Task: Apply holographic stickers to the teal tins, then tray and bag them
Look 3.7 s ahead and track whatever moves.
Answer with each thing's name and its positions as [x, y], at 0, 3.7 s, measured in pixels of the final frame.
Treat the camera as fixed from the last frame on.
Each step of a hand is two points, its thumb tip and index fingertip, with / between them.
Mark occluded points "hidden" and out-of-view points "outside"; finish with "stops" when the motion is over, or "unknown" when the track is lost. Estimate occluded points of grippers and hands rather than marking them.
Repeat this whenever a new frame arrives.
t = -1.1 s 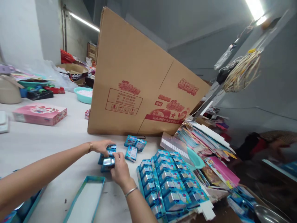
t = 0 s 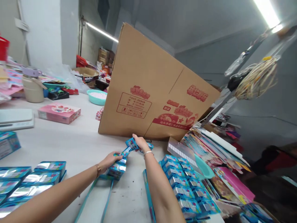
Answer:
teal tin: [117, 170] [83, 217]
teal tin: [120, 161] [88, 197]
teal tin: [125, 152] [92, 182]
teal tin: [132, 144] [94, 170]
left hand: [124, 156]/[122, 153] [74, 175]/[89, 166]
right hand: [132, 135]/[133, 143] [105, 174]/[103, 164]

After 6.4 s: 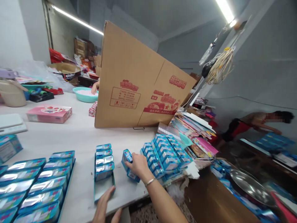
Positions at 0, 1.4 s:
pair of teal tins: [130, 165] [109, 184]
left hand: [115, 202]/[110, 184] [95, 198]/[95, 172]
right hand: [125, 162]/[131, 158] [122, 186]/[118, 168]

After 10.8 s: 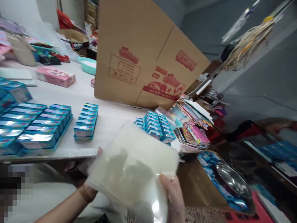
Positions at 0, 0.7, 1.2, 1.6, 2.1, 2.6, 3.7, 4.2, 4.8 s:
stack of clear plastic bags: [132, 170] [116, 146] [116, 145] [115, 144] [115, 144] [115, 143] [114, 140] stops
single clear plastic bag: hidden hidden hidden hidden hidden [118, 139] [116, 128] [112, 130] [113, 144]
left hand: [102, 154]/[121, 159] [111, 136]/[106, 132] [106, 140]/[102, 132] [110, 146]/[105, 134] [108, 147]/[108, 137] [108, 146]/[105, 135] [108, 111]/[105, 117] [98, 101]/[99, 102] [103, 110]/[102, 113]
right hand: [162, 176]/[162, 171] [120, 147]/[120, 145] [128, 151]/[129, 147] [121, 148]/[120, 142] [123, 130]/[124, 129] [123, 134]/[125, 130] [132, 121]/[135, 125] [130, 115]/[130, 125] [128, 127]/[127, 124]

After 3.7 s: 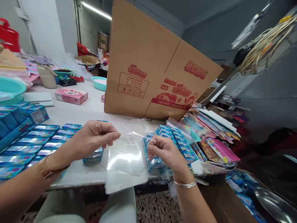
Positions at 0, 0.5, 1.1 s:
single clear plastic bag: [130, 155] [126, 161] [126, 174]
left hand: [120, 135]/[116, 141] [110, 126]/[111, 127] [114, 132]/[113, 134]
right hand: [148, 146]/[151, 149] [147, 140]/[146, 149] [142, 150]/[140, 144]

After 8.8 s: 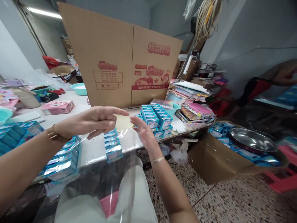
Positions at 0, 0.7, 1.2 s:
single clear plastic bag: [100, 180] [114, 193] [117, 177]
left hand: [113, 126]/[125, 114] [106, 171]/[105, 177] [104, 155]/[104, 162]
right hand: [143, 130]/[135, 120] [126, 169]/[124, 173] [123, 146]/[126, 152]

